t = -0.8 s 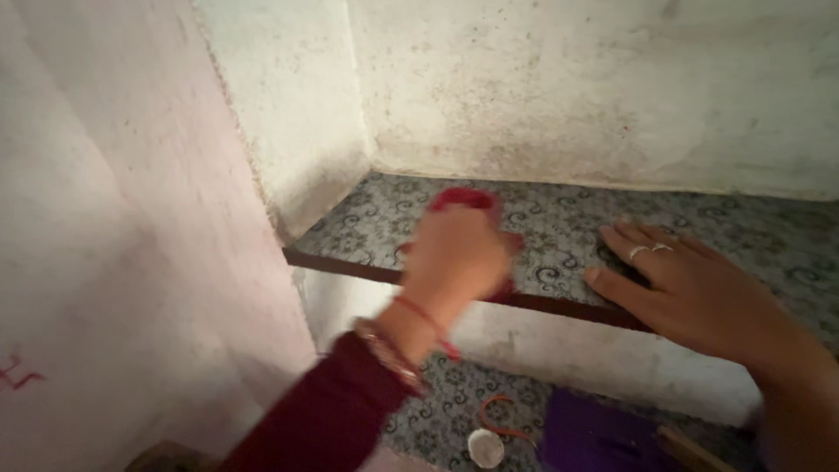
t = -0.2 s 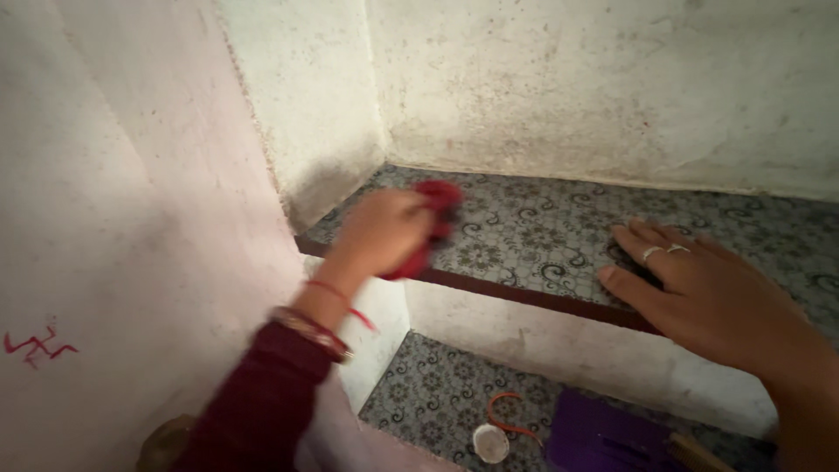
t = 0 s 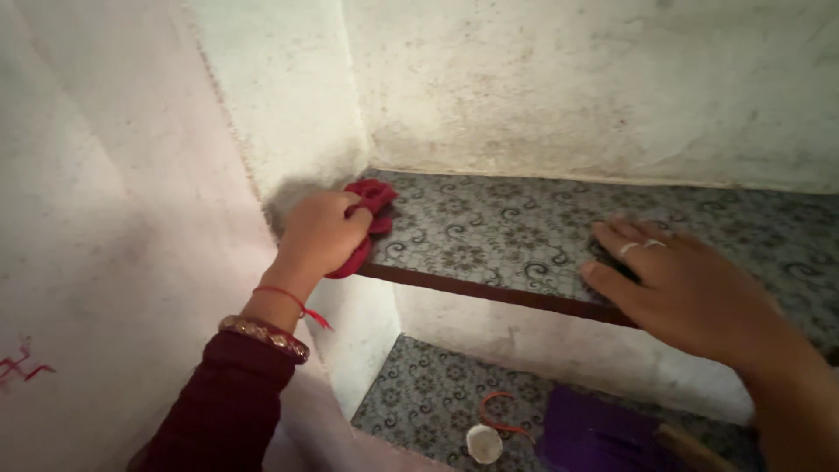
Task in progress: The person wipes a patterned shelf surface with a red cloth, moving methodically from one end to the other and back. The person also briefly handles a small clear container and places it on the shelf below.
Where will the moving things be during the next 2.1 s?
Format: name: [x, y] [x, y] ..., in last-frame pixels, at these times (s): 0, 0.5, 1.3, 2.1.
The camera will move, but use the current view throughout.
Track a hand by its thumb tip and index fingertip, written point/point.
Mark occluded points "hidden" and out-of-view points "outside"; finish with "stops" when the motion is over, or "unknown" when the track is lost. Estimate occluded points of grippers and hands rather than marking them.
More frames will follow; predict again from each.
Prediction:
red cloth: [364, 220] [544, 242] [387, 211] [569, 208]
left hand: [368, 212]/[362, 216] [557, 251]/[547, 244] [396, 206]/[384, 208] [583, 199]/[572, 202]
right hand: [590, 272]/[615, 230] [592, 267]/[607, 222] [590, 271]/[598, 229] [596, 262]/[599, 222]

